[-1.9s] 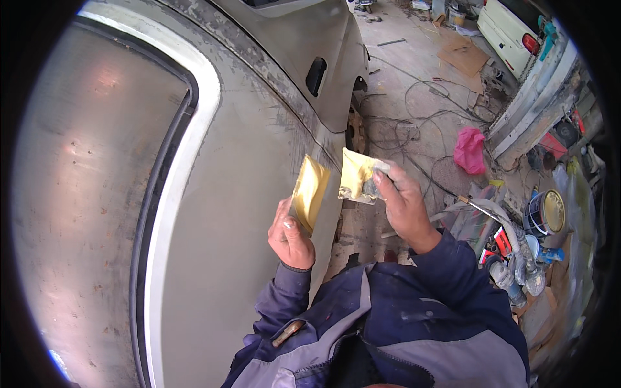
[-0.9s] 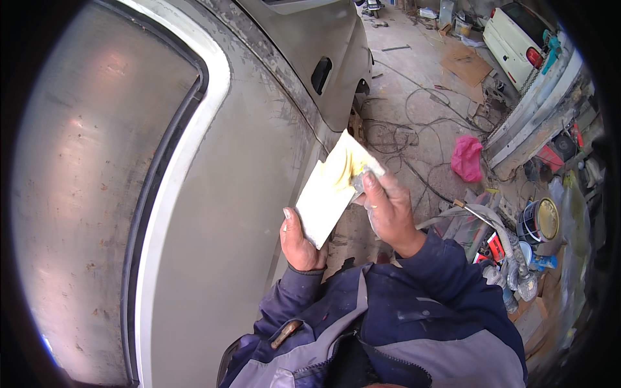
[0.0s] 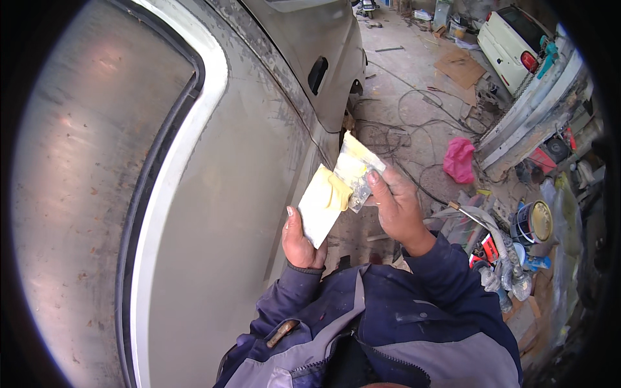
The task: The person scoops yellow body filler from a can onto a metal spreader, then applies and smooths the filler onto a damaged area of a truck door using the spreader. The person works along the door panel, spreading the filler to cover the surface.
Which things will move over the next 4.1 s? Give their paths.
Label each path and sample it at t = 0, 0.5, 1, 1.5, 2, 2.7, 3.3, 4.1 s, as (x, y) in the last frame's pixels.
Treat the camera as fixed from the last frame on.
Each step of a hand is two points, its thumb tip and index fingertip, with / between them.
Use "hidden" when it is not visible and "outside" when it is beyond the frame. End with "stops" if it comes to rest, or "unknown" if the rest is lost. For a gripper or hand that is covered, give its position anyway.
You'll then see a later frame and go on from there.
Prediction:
large metal spreader with yellow filler: (322, 205) (312, 196) (327, 203) (318, 196) (310, 187) (323, 144) (328, 156) (324, 146)
small metal spreader: (356, 171) (354, 184) (376, 207) (376, 176) (331, 215) (350, 179) (356, 134) (363, 133)
left hand: (285, 207)/(309, 193) (280, 202)/(304, 188) (292, 197)/(319, 187) (284, 196)/(308, 185) (275, 189)/(300, 179) (305, 154)/(311, 144) (293, 158)/(317, 145) (307, 161)/(311, 147)
right hand: (370, 177)/(359, 161) (367, 187)/(360, 174) (373, 183)/(361, 185) (383, 182)/(375, 172) (354, 217)/(340, 210) (368, 177)/(357, 170) (366, 147)/(354, 126) (375, 135)/(364, 127)

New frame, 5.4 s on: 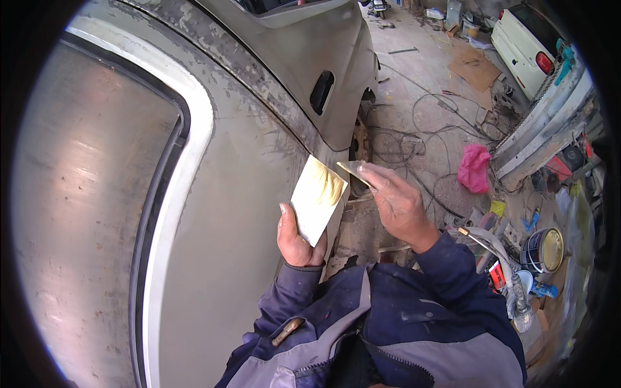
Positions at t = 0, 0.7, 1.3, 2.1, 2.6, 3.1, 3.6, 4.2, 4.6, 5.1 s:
large metal spreader with yellow filler: (317, 199) (326, 189) (327, 208) (295, 191) (320, 186) (322, 207) (311, 207) (322, 210) (313, 200) (259, 227)
small metal spreader: (356, 175) (336, 208) (355, 173) (333, 211) (329, 217) (364, 159) (358, 174) (346, 191) (338, 194) (324, 158)
left hand: (278, 204)/(304, 188) (313, 213)/(316, 189) (288, 213)/(315, 196) (264, 209)/(286, 190) (305, 211)/(311, 187) (284, 213)/(309, 197) (275, 214)/(299, 195) (284, 214)/(310, 198) (282, 210)/(308, 194) (221, 248)/(239, 219)
right hand: (370, 190)/(357, 170) (358, 214)/(345, 202) (365, 191)/(356, 165) (359, 213)/(346, 199) (350, 222)/(337, 211) (378, 173)/(361, 153) (372, 186)/(362, 169) (358, 207)/(348, 187) (349, 222)/(328, 211) (335, 149)/(325, 143)

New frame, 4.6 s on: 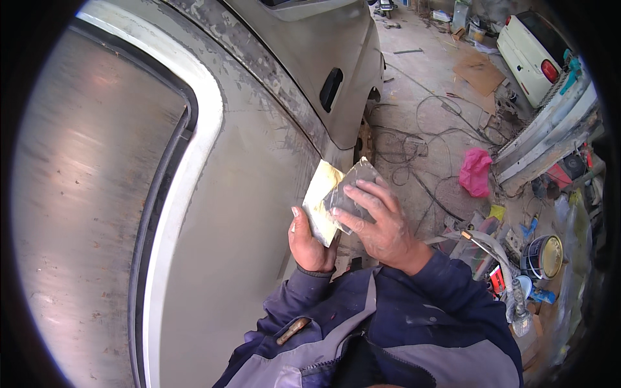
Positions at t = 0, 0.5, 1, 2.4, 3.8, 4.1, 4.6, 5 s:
large metal spreader with yellow filler: (321, 200) (266, 227) (252, 241) (264, 238) (264, 253) (264, 252) stops
small metal spreader: (349, 195) (334, 157) (271, 93) (230, 117) (269, 93) (251, 173) (277, 129) (309, 147)
left hand: (290, 209)/(317, 193) (226, 247)/(245, 217) (207, 261)/(227, 234) (213, 254)/(239, 230) (214, 267)/(236, 245) (214, 266)/(238, 241) (214, 265)/(239, 245) (218, 260)/(243, 240)
right hand: (358, 223)/(339, 212) (347, 148)/(336, 141) (275, 99)/(275, 86) (236, 143)/(229, 112) (279, 107)/(272, 87) (270, 181)/(257, 160) (278, 150)/(279, 126) (308, 155)/(309, 145)

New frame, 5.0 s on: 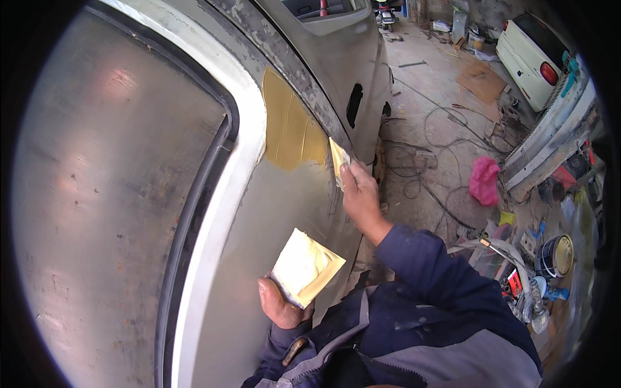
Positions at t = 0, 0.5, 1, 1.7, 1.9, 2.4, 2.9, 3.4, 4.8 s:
large metal spreader with yellow filler: (306, 268) (314, 271) (319, 263) (347, 227) (345, 220) (278, 236) (288, 254) (301, 250) (284, 256)
small metal spreader: (340, 162) (312, 135) (310, 84) (383, 213) (393, 199) (368, 211) (351, 194) (339, 180) (328, 201)
left hand: (251, 279)/(277, 258) (260, 287)/(288, 258) (270, 274)/(295, 251) (305, 235)/(333, 216) (307, 235)/(333, 215) (250, 266)/(264, 243) (242, 283)/(259, 250) (254, 281)/(282, 249) (243, 281)/(249, 258)
right hand: (340, 171)/(339, 160) (308, 112)/(304, 123) (320, 74)/(309, 77) (397, 220)/(382, 200) (406, 217)/(391, 197) (371, 209)/(363, 205) (354, 185)/(349, 186) (339, 167)/(337, 174) (328, 198)/(330, 207)

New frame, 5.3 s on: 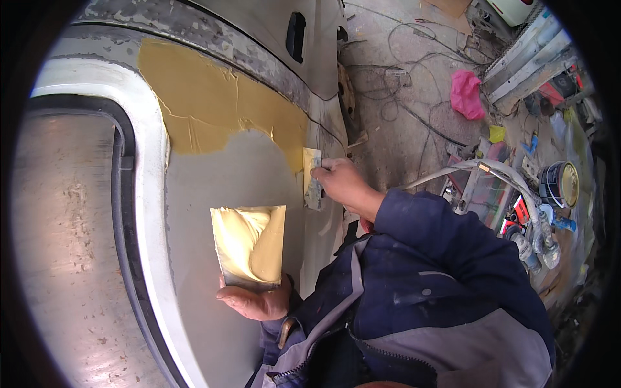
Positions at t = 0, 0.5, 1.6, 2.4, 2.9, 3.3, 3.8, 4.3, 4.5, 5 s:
large metal spreader with yellow filler: (249, 246) (246, 248) (254, 255) (271, 241) (272, 235) (275, 237) (275, 234) (274, 235) (275, 236) (275, 241)
small metal spreader: (312, 178) (319, 170) (317, 140) (285, 121) (213, 70) (250, 74) (226, 75) (217, 50) (207, 67) (260, 77)
left hand: (228, 291)/(214, 262) (223, 294)/(207, 265) (211, 306)/(217, 260) (233, 299)/(249, 241) (233, 288)/(256, 233) (237, 287)/(260, 234) (234, 285)/(262, 232) (235, 286)/(260, 233) (235, 286)/(262, 233) (234, 294)/(261, 236)
right hand: (313, 168)/(315, 179) (320, 164)/(317, 172) (322, 132)/(317, 136) (281, 106)/(281, 116) (211, 45)/(208, 61) (265, 79)/(254, 64) (241, 99)/(230, 72) (234, 68)/(223, 45) (223, 90)/(211, 65) (266, 91)/(260, 72)

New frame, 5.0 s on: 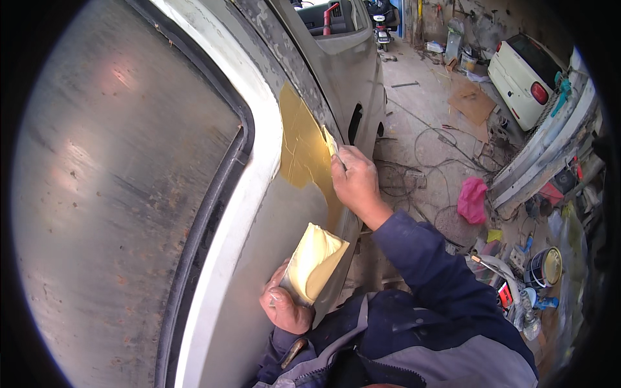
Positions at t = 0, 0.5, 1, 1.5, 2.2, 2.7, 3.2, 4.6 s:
large metal spreader with yellow filler: (313, 263) (317, 261) (320, 258) (320, 263) (317, 275) (311, 279) (325, 286) (325, 294)
small metal spreader: (332, 147) (343, 182) (311, 133) (328, 122) (287, 197) (283, 194) (270, 199) (298, 150)
left hand: (268, 292)/(298, 260) (274, 290)/(297, 258) (274, 286)/(306, 258) (272, 293)/(303, 261) (268, 305)/(295, 268) (271, 316)/(282, 279) (285, 327)/(304, 294) (287, 332)/(308, 296)
right hand: (333, 159)/(333, 144) (344, 169)/(343, 168) (307, 114)/(306, 122) (330, 113)/(329, 109) (301, 212)/(287, 190) (289, 210)/(273, 193) (288, 218)/(267, 213) (308, 167)/(296, 146)

